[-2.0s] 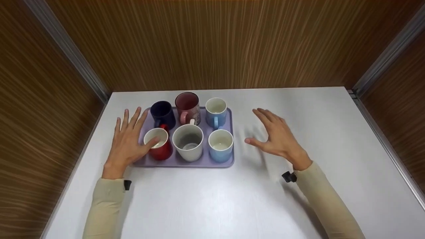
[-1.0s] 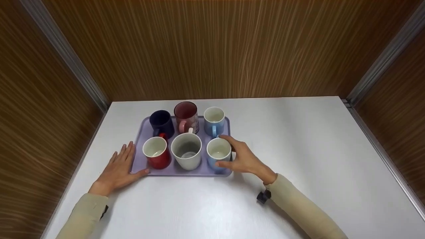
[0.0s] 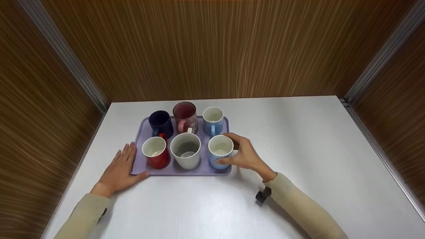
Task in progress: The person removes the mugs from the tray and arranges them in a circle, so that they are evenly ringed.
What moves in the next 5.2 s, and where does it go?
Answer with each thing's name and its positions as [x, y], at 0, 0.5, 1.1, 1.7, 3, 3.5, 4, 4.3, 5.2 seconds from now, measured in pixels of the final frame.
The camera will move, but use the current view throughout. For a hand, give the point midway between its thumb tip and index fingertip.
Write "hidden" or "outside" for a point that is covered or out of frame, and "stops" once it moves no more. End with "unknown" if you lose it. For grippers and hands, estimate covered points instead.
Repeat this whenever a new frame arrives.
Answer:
light blue mug: [220, 151] [232, 141] [255, 128] [272, 121] [280, 119] stops
right hand: [221, 148] [234, 138] [257, 123] [274, 114] [284, 114] [284, 113] [288, 111] [283, 109] [234, 131]

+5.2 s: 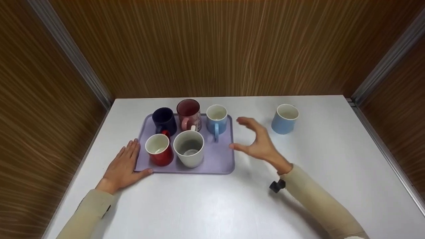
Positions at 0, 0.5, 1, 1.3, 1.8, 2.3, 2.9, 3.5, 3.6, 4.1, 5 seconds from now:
large white mug: [189, 148] [189, 148] [189, 148] [189, 148] [189, 148] [194, 148] [208, 145] [229, 140] [234, 139] [251, 138] [284, 134]
right hand: [238, 130] [212, 141] [198, 144] [194, 144] [193, 144] [197, 144] [210, 141] [231, 135] [236, 135] [253, 134] [286, 130]

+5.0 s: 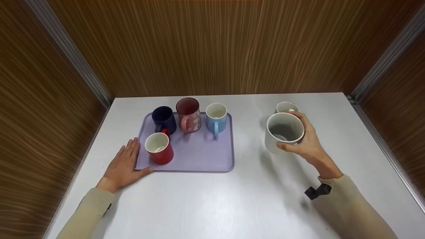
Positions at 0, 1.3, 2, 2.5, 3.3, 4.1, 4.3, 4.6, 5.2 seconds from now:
large white mug: [284, 132] [313, 127] [312, 124] stops
right hand: [285, 127] [316, 120] [316, 117] [317, 116] [316, 114] [321, 119] [317, 119] [298, 121] [238, 132]

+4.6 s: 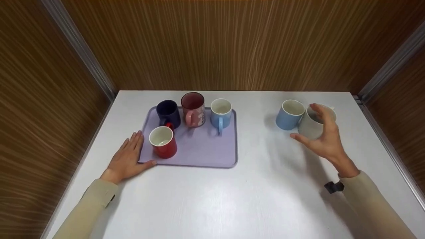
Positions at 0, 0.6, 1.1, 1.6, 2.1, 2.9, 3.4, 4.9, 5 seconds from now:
red mug with white inside: [163, 142] [163, 142] [163, 142] [163, 142] [162, 141] [164, 141] [168, 145] [228, 147] [232, 147]
right hand: [305, 119] [242, 129] [198, 137] [173, 139] [166, 138] [166, 137] [170, 141] [230, 144] [234, 143]

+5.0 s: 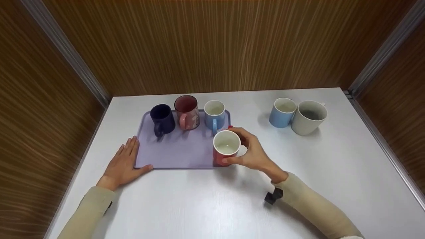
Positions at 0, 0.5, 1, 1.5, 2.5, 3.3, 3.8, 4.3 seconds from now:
red mug with white inside: [226, 147] [252, 142] [276, 141] [294, 142] [311, 141] [315, 140] stops
right hand: [228, 144] [254, 139] [279, 137] [297, 138] [314, 136] [319, 133] stops

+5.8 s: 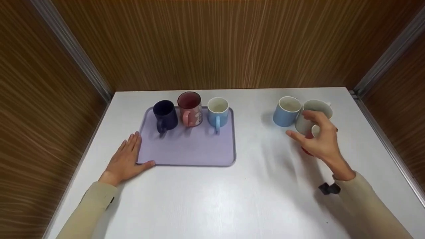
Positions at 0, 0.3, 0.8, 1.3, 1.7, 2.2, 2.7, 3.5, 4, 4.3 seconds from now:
light blue mug: [218, 112] [218, 112] [218, 112] [218, 112] [218, 112] [218, 111] [218, 111] [218, 111] [224, 111] [230, 113]
right hand: [298, 122] [279, 120] [251, 117] [232, 119] [222, 123] [217, 123] [221, 122] [227, 122] [236, 122] [244, 123]

